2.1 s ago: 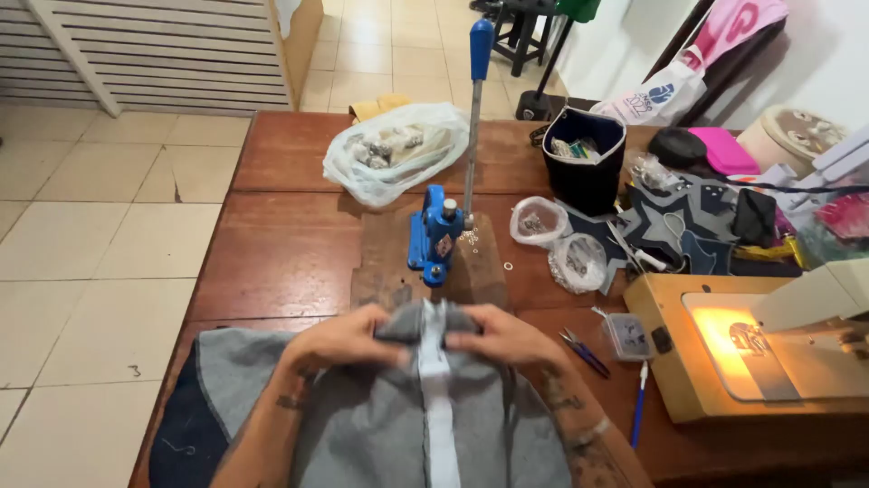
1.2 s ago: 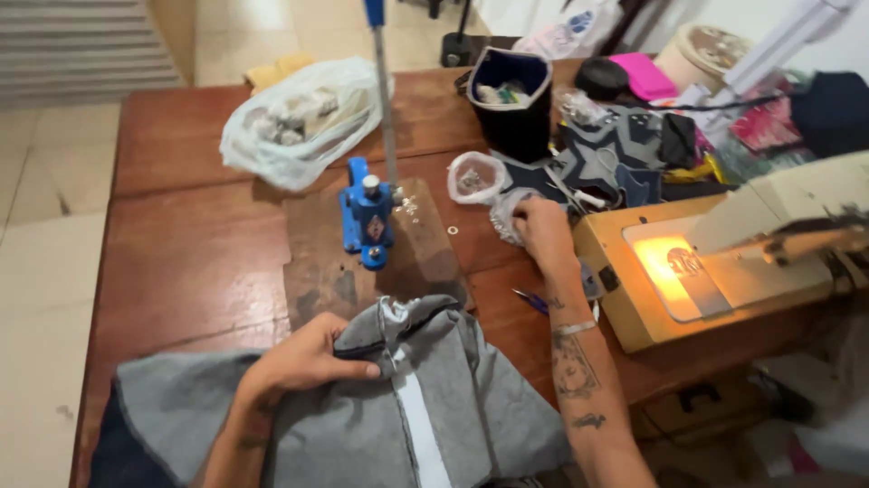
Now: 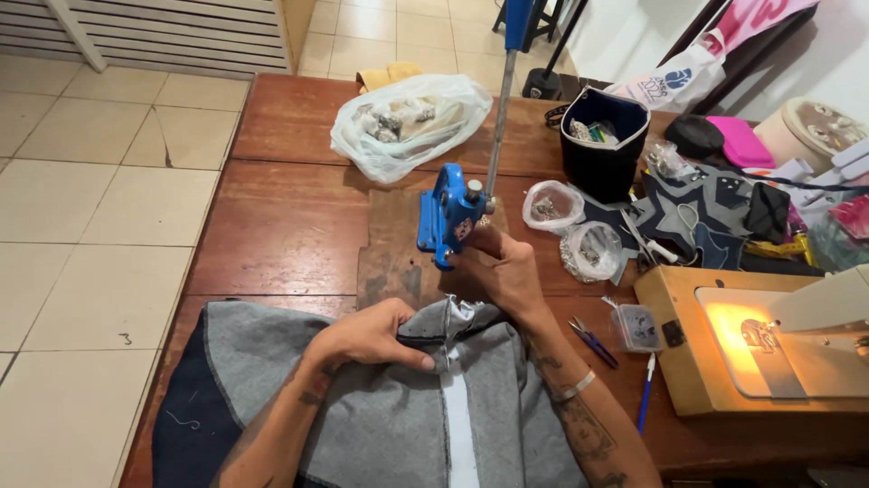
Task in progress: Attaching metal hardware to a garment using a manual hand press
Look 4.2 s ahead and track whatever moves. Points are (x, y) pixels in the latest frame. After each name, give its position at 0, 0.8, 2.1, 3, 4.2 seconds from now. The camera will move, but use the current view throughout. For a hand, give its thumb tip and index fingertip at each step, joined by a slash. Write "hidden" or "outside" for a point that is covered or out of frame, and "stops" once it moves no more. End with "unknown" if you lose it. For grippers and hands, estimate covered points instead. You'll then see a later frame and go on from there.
grey and navy denim garment: (394, 407) (404, 381) (404, 348) (392, 356) (400, 353)
left hand: (433, 368)/(410, 359) (425, 264)/(419, 265) (431, 285)/(399, 289) (438, 283)/(425, 289) (437, 272)/(437, 279)
right hand: (449, 258)/(462, 238) (476, 256)/(473, 256) (477, 265)/(503, 249) (488, 242)/(495, 245) (464, 257)/(461, 251)

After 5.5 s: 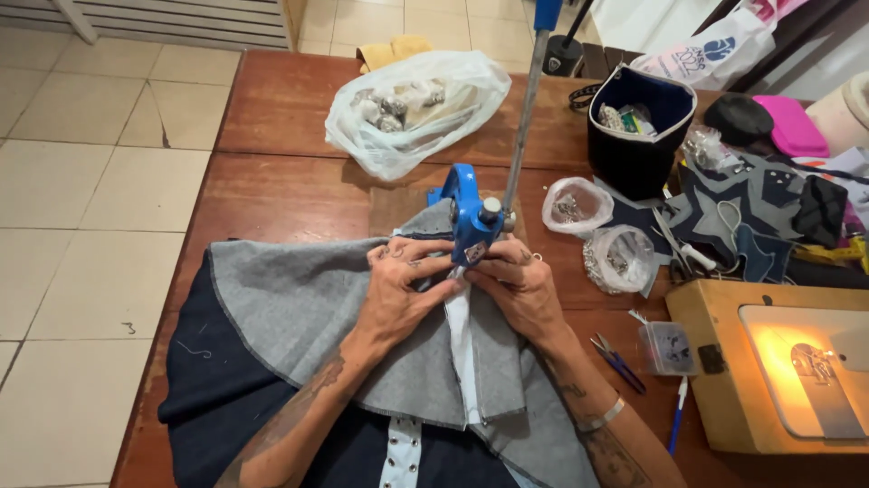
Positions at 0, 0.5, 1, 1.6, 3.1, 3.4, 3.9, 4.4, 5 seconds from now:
grey and navy denim garment: (407, 373) (404, 372) (403, 376) (406, 368) (391, 375) (392, 377) (391, 380) (393, 385) (407, 376)
blue-handled hand press lever: (530, 95) (530, 95) (530, 95) (530, 95) (530, 95) (530, 95) (530, 95) (530, 95) (533, 69)
left hand: (462, 283)/(464, 261) (458, 278)/(456, 263) (463, 280)/(457, 267) (459, 276)/(454, 266) (460, 278)/(456, 265) (459, 280)/(455, 265) (462, 282)/(456, 264) (462, 287)/(456, 262) outside
right hand: (469, 276)/(470, 269) (464, 277)/(466, 268) (458, 280)/(465, 273) (520, 209)/(526, 200) (459, 270)/(471, 275) (460, 275)/(467, 272) (452, 285)/(453, 269) (454, 289)/(457, 271) (459, 271)/(467, 267)

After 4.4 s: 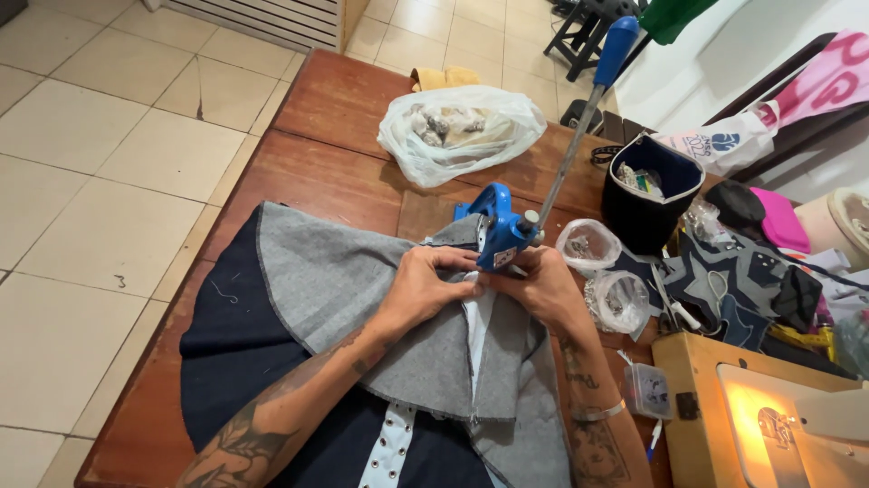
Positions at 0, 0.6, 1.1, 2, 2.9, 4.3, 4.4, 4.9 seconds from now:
grey and navy denim garment: (405, 366) (417, 361) (423, 362) (421, 376) (413, 369) (412, 414) (415, 407) (398, 402)
blue-handled hand press lever: (584, 122) (594, 111) (584, 327) (636, 171) (579, 123) stops
left hand: (484, 289)/(482, 267) (676, 8)/(647, 41) (629, 431)/(632, 412) (674, 157)/(674, 139) (475, 266)/(466, 228) (455, 402)/(446, 372) (459, 403)/(450, 378) (448, 392)/(478, 385)
right hand: (476, 289)/(482, 274) (483, 275)/(490, 274) (524, 311)/(516, 251) (532, 264)/(537, 239) (504, 251)/(501, 231) (613, 305)/(615, 304) (608, 301)/(610, 304) (609, 295)/(610, 291)

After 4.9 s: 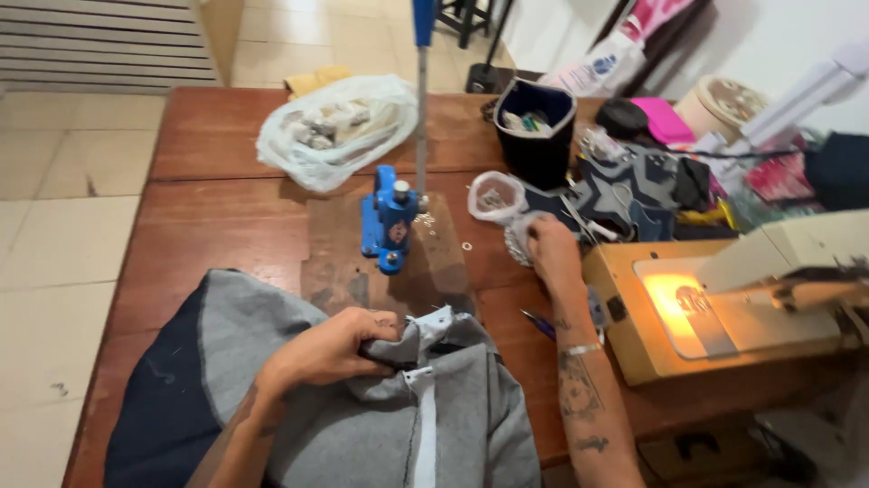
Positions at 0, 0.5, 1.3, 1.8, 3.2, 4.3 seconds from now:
grey and navy denim garment: (346, 400) (344, 402) (337, 399) (336, 398) (337, 383) (338, 335)
left hand: (389, 373)/(413, 357) (385, 370)/(412, 353) (385, 374)/(411, 352) (387, 374)/(413, 353) (344, 286)/(317, 263) (343, 200)/(322, 175)
right hand: (527, 236)/(527, 232) (538, 240)/(533, 226) (398, 249)/(409, 220) (387, 260)/(397, 227) (410, 257)/(410, 250) (393, 184)/(391, 188)

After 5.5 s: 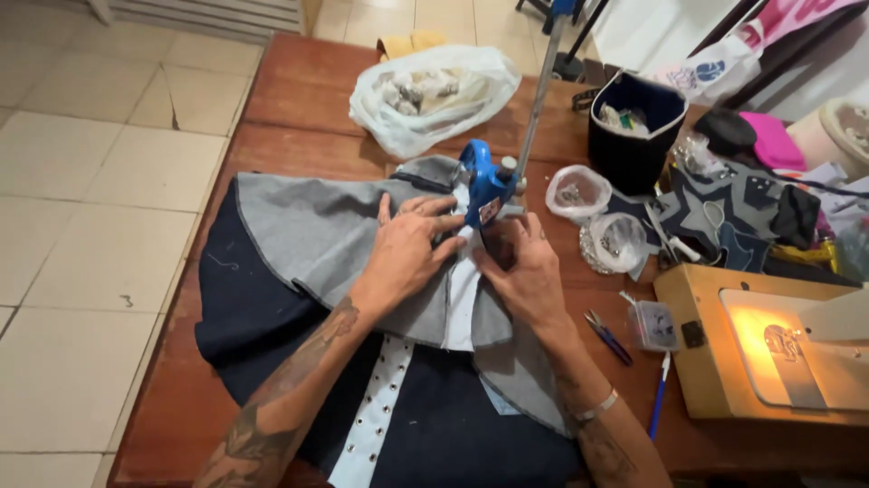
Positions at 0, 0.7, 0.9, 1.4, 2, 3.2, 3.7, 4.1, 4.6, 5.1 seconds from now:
grey and navy denim garment: (401, 332) (410, 323) (408, 324) (409, 321) (405, 323) (421, 303) (415, 303) (406, 312) stops
left hand: (464, 241)/(468, 220) (467, 238)/(475, 227) (463, 239)/(469, 234) (469, 242)/(468, 236) (467, 247)/(466, 234) (467, 247)/(463, 244) (466, 246)/(464, 243) stops
right hand: (474, 253)/(490, 232) (474, 245)/(483, 233) (479, 240)/(481, 233) (481, 241)/(476, 234) (475, 241)/(474, 235) (504, 204)/(524, 204) (520, 200)/(521, 207) (523, 195)/(523, 194) (522, 192)/(526, 194) (512, 191)/(514, 189)

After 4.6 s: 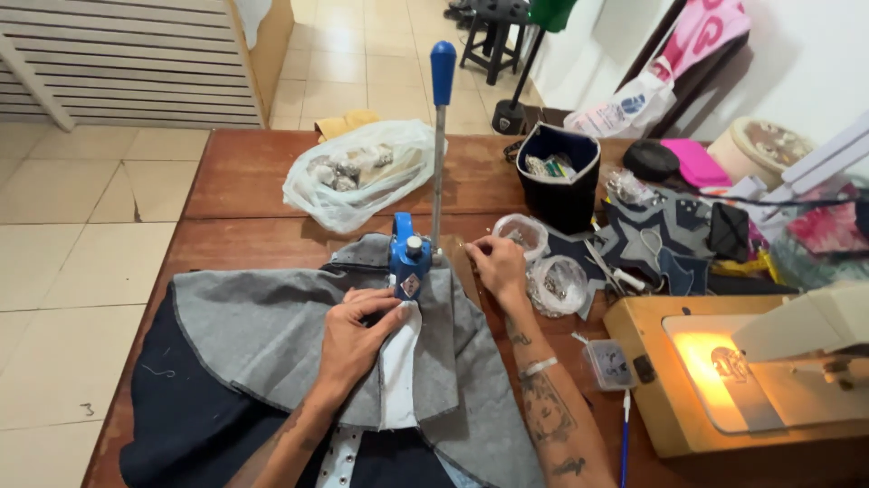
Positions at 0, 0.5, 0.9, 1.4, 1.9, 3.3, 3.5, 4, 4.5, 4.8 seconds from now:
grey and navy denim garment: (353, 386) (355, 391) (354, 395) (338, 406) (338, 401) (352, 398) (347, 403) (336, 405) (342, 403) (344, 405)
right hand: (465, 245)/(470, 245) (452, 247)/(454, 244) (463, 230)/(463, 232) (405, 301)/(411, 302) (402, 303)/(411, 301) (482, 297)/(481, 293) (448, 315)/(454, 306) (410, 303)/(415, 301) (408, 309)/(411, 306) (405, 314)/(412, 303)

